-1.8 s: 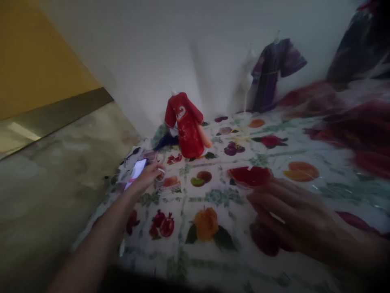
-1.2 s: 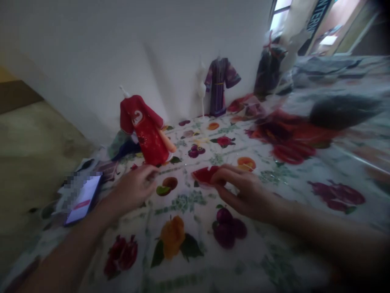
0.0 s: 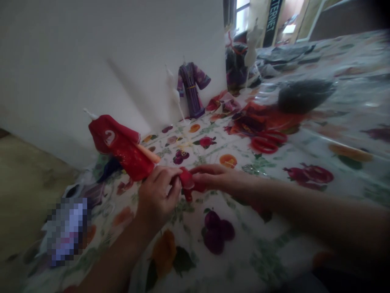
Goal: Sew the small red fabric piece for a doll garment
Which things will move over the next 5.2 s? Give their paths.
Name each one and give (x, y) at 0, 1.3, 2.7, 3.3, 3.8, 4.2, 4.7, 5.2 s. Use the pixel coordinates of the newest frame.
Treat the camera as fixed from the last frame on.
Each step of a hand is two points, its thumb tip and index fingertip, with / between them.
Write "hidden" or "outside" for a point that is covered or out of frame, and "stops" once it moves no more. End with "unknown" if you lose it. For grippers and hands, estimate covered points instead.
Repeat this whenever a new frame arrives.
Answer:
small red fabric piece: (190, 182) (184, 181) (184, 188) (185, 190) stops
left hand: (175, 176)/(182, 172) (183, 195)/(182, 184) (184, 193)/(184, 190) (188, 198)/(188, 189) (193, 202)/(192, 192) (192, 200)/(190, 193) (193, 200)/(193, 193) (187, 196)/(188, 184)
right hand: (191, 177)/(188, 178) (198, 176)/(193, 167) (196, 183)/(187, 171) (197, 189)/(184, 174) (197, 198)/(182, 180) (195, 193)/(184, 176) (194, 204)/(181, 181) (195, 192)/(183, 173)

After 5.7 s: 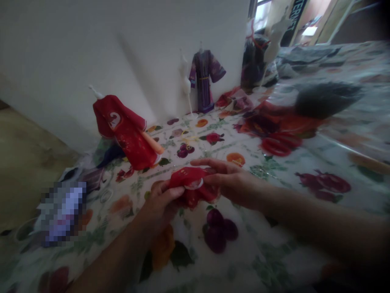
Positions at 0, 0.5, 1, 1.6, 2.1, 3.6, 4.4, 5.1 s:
left hand: (187, 187)/(189, 187) (192, 189)/(192, 184) (197, 191)/(196, 187) (190, 188)/(191, 187) (181, 179)/(183, 172) (191, 194)/(191, 200) (192, 194)/(193, 200) (194, 197)/(197, 202)
right hand: (204, 180)/(192, 163) (202, 186)/(190, 166) (198, 196)/(188, 171) (200, 184)/(191, 163) (202, 175)/(194, 160) (199, 187)/(190, 168) (199, 190)/(188, 170) (199, 196)/(187, 174)

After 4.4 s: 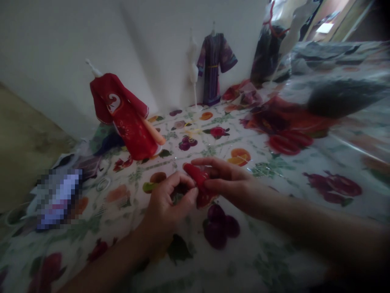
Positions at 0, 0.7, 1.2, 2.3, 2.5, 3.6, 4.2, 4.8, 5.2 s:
left hand: (195, 188)/(196, 193) (197, 190)/(200, 196) (197, 191)/(200, 198) (197, 192)/(201, 199) (197, 192)/(201, 198) (198, 193)/(201, 201) (197, 192)/(199, 199) stops
right hand: (203, 184)/(192, 162) (203, 190)/(191, 166) (202, 193)/(190, 169) stops

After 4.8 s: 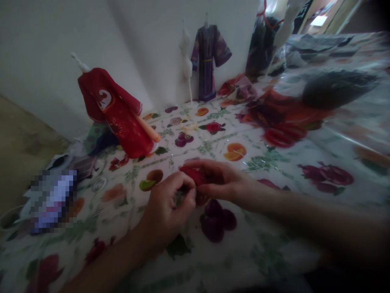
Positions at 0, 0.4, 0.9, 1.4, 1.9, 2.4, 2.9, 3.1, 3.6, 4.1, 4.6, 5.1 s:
small red fabric piece: (196, 177) (196, 177) (196, 177) (197, 179) (199, 174) (199, 170) (201, 166) (202, 164) (201, 164) (205, 164) (201, 167) (199, 172)
thin white strip: hidden hidden hidden hidden (191, 179) (187, 176) (186, 172) (185, 169) (186, 164) (167, 160) hidden hidden
left hand: (193, 188)/(195, 196) (192, 188)/(193, 196) (193, 186)/(195, 195) (192, 186)/(195, 194) (183, 180)/(185, 186) (183, 177)/(182, 184) (174, 172)/(174, 179) (170, 170)/(172, 175) (166, 167)/(167, 171) (157, 162)/(153, 168) (170, 170)/(166, 166) (184, 180)/(180, 179)
right hand: (198, 192)/(183, 168) (200, 190)/(183, 166) (200, 190)/(183, 167) (201, 185)/(184, 167) (207, 174)/(190, 159) (205, 163)/(194, 152) (213, 162)/(202, 148) (214, 162)/(202, 147) (218, 158)/(207, 148) (220, 157)/(212, 145) (215, 160)/(203, 147) (211, 164)/(200, 152)

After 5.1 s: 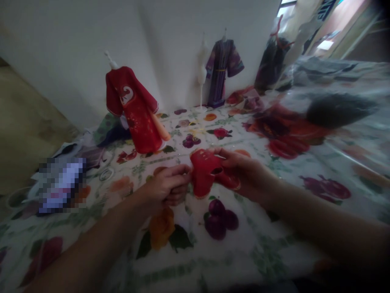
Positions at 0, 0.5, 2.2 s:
small red fabric piece: (209, 171) (205, 186) (199, 179)
left hand: (193, 177)/(189, 176) (186, 178)/(178, 185) (184, 192)/(188, 194)
right hand: (221, 164)/(211, 153) (210, 174)/(202, 167) (222, 179)/(212, 187)

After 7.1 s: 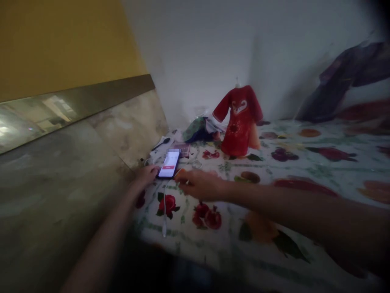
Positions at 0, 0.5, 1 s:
left hand: (162, 170)/(160, 171) (165, 164)/(164, 164) (162, 158)/(163, 160)

